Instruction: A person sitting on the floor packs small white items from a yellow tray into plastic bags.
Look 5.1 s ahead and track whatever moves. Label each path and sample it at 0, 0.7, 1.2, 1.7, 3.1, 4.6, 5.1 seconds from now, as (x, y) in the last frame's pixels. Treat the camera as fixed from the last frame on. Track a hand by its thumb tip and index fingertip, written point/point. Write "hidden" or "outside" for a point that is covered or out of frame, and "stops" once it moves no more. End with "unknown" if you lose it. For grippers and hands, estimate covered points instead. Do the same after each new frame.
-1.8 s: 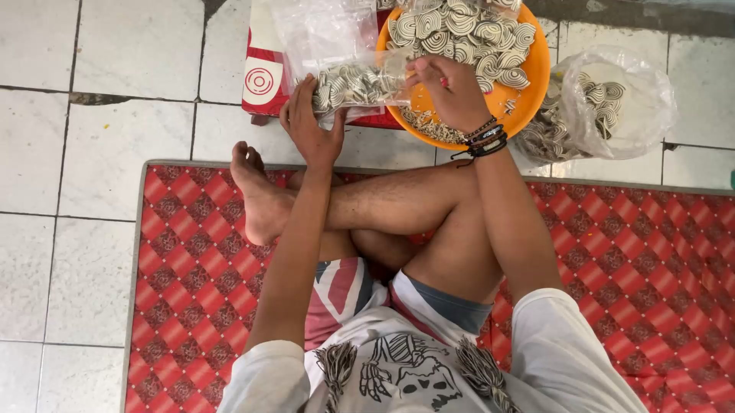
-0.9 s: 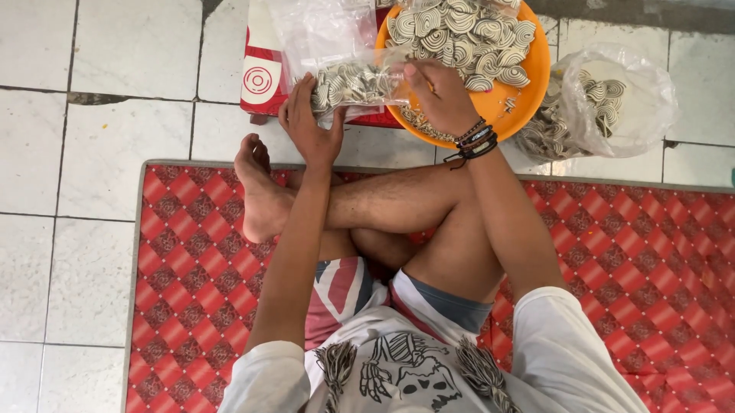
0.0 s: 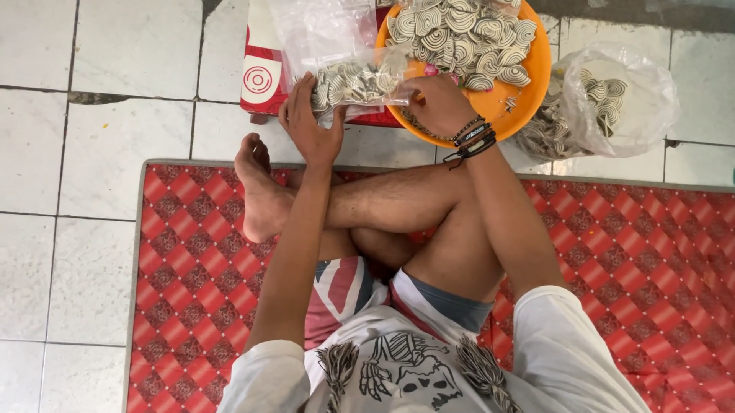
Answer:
right hand: (414, 102)/(399, 90) (412, 95)/(398, 84) (411, 97)/(403, 91) (410, 90)/(409, 75) (409, 77)/(409, 67) (410, 93)/(397, 83) (412, 94)/(397, 89)

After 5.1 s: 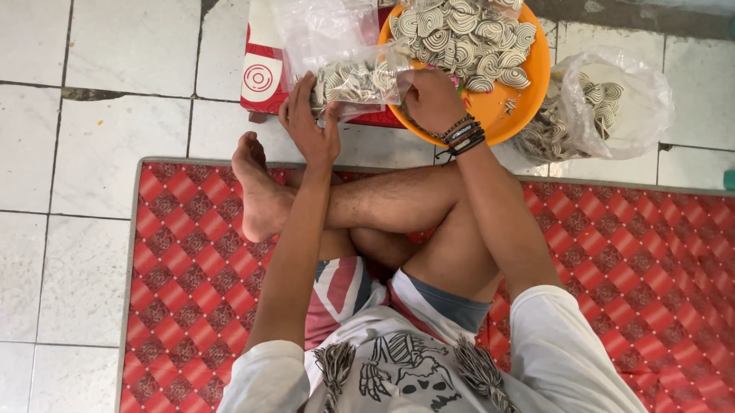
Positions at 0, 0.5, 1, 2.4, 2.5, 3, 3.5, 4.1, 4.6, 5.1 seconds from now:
small clear plastic bag of spiral crackers: (357, 81) (357, 80) (357, 80) (357, 81) (357, 81) (357, 83) (357, 82) (355, 81) (353, 74) (325, 63)
left hand: (337, 98)/(313, 76) (337, 98)/(313, 75) (336, 98)/(311, 75) (338, 98)/(313, 75) (339, 98)/(313, 76) (340, 99)/(313, 76) (341, 98)/(313, 76) (334, 98)/(311, 76) (345, 99)/(312, 75) (321, 101)/(300, 82)
right hand: (412, 92)/(398, 87) (414, 110)/(402, 102) (410, 111)/(406, 105) (406, 61)/(409, 53) (406, 66)/(406, 58) (401, 71)/(405, 67) (405, 67)/(415, 96) (409, 62)/(394, 72) (410, 63)/(400, 47) (416, 65)/(409, 25)

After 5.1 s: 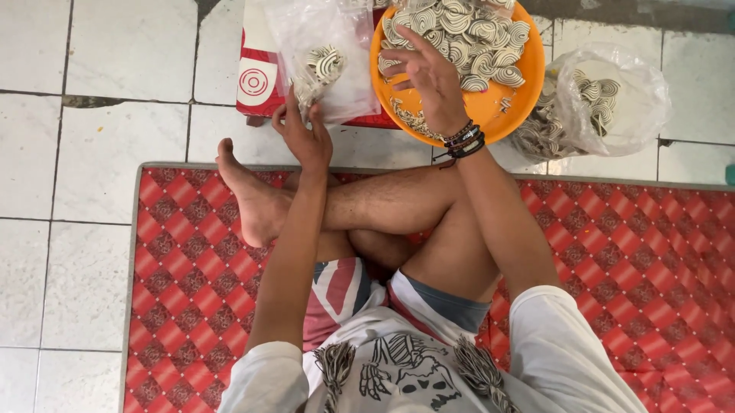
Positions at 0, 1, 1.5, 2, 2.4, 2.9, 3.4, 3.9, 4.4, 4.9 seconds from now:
small clear plastic bag of spiral crackers: (320, 67) (314, 72) (358, 84) (369, 109) (366, 111) (365, 110) (358, 108) (353, 106) stops
striped spiral cracker: hidden hidden hidden hidden hidden hidden (470, 84) (470, 84) (463, 92) (426, 102)
left hand: (317, 105)/(296, 86) (321, 111)/(305, 96) (336, 113)/(322, 95) (339, 136)/(337, 116) (352, 145)/(335, 120) (365, 139)/(333, 123) (368, 142)/(334, 114) (362, 136)/(325, 111) (357, 135)/(324, 110) (357, 134)/(324, 109)
right hand: (408, 67)/(401, 27) (393, 77)/(391, 36) (381, 101)/(392, 33) (403, 90)/(396, 60) (400, 86)/(401, 80) (393, 83)/(394, 78) (395, 80)/(394, 73) (477, 69)/(476, 68) (461, 95)/(463, 85) (431, 110)/(425, 100)

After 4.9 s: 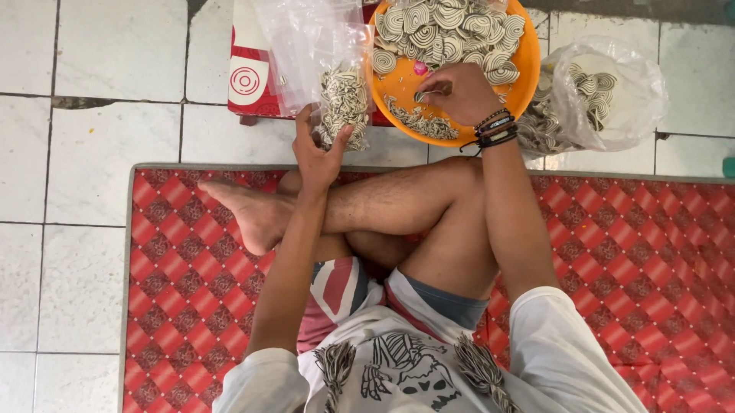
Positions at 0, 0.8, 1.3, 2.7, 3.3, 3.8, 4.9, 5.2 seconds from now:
striped spiral cracker: (423, 94) (415, 72) (396, 84) (400, 102) (397, 106) (390, 103) (395, 91) (390, 85)
right hand: (428, 101)/(422, 91) (420, 75)/(416, 71) (407, 83)/(400, 79) (407, 111)/(394, 93) (408, 113)/(402, 98) (398, 119)/(396, 101) (403, 88)/(397, 75) (402, 83)/(393, 69)

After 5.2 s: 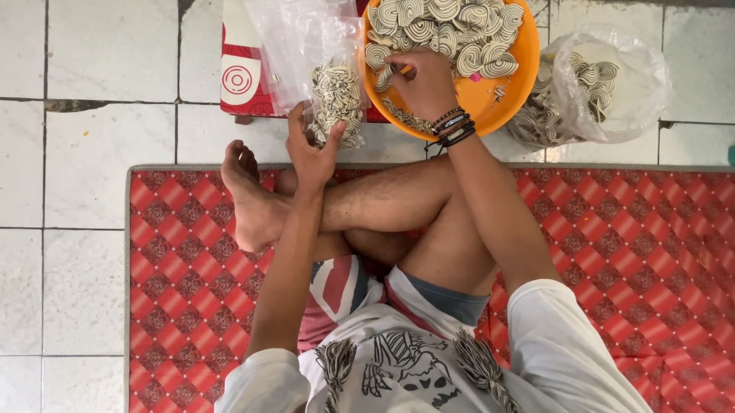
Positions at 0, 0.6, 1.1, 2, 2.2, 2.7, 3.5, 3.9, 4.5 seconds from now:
small clear plastic bag of spiral crackers: (336, 96) (335, 97) (335, 97) (335, 97) (334, 97) (335, 97) (337, 98) (363, 114) (363, 116)
striped spiral cracker: (384, 78) (389, 79) (393, 92) (408, 106) (412, 108) (411, 111) (424, 79) (435, 54) (400, 62)
left hand: (344, 125)/(310, 101) (342, 125)/(308, 103) (343, 126)/(309, 102) (343, 126)/(309, 103) (344, 126)/(308, 103) (343, 126)/(307, 103) (342, 128)/(303, 108) (349, 146)/(332, 117) (350, 148)/(336, 114)
right hand: (397, 75)/(387, 60) (402, 78)/(391, 68) (406, 87)/(395, 83) (418, 97)/(404, 95) (420, 96)/(408, 98) (421, 99)/(412, 102) (438, 69)/(427, 68) (452, 50)/(441, 43) (414, 55)/(401, 48)

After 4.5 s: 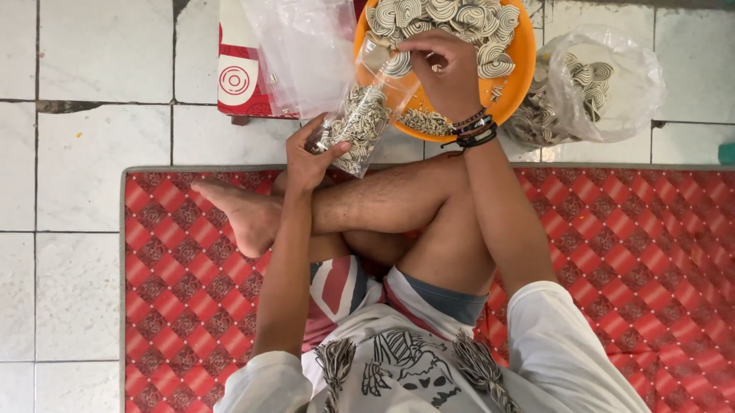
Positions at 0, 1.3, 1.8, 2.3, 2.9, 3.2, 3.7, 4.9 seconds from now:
small clear plastic bag of spiral crackers: (361, 117) (353, 114) (353, 111) (354, 110) (367, 106) (372, 72) (349, 77) (339, 80)
left hand: (348, 149)/(333, 115) (329, 138)/(306, 110) (333, 140)/(313, 112) (329, 139)/(318, 116) (365, 150)/(339, 93) (399, 132)/(336, 40) (330, 114)/(309, 67) (323, 109)/(295, 74)
right hand: (411, 55)/(399, 49) (387, 97)/(387, 78) (384, 95)/(382, 79) (390, 80)/(397, 73) (408, 73)/(416, 68) (422, 50)/(428, 46) (389, 76)/(398, 83) (454, 33)/(459, 30)

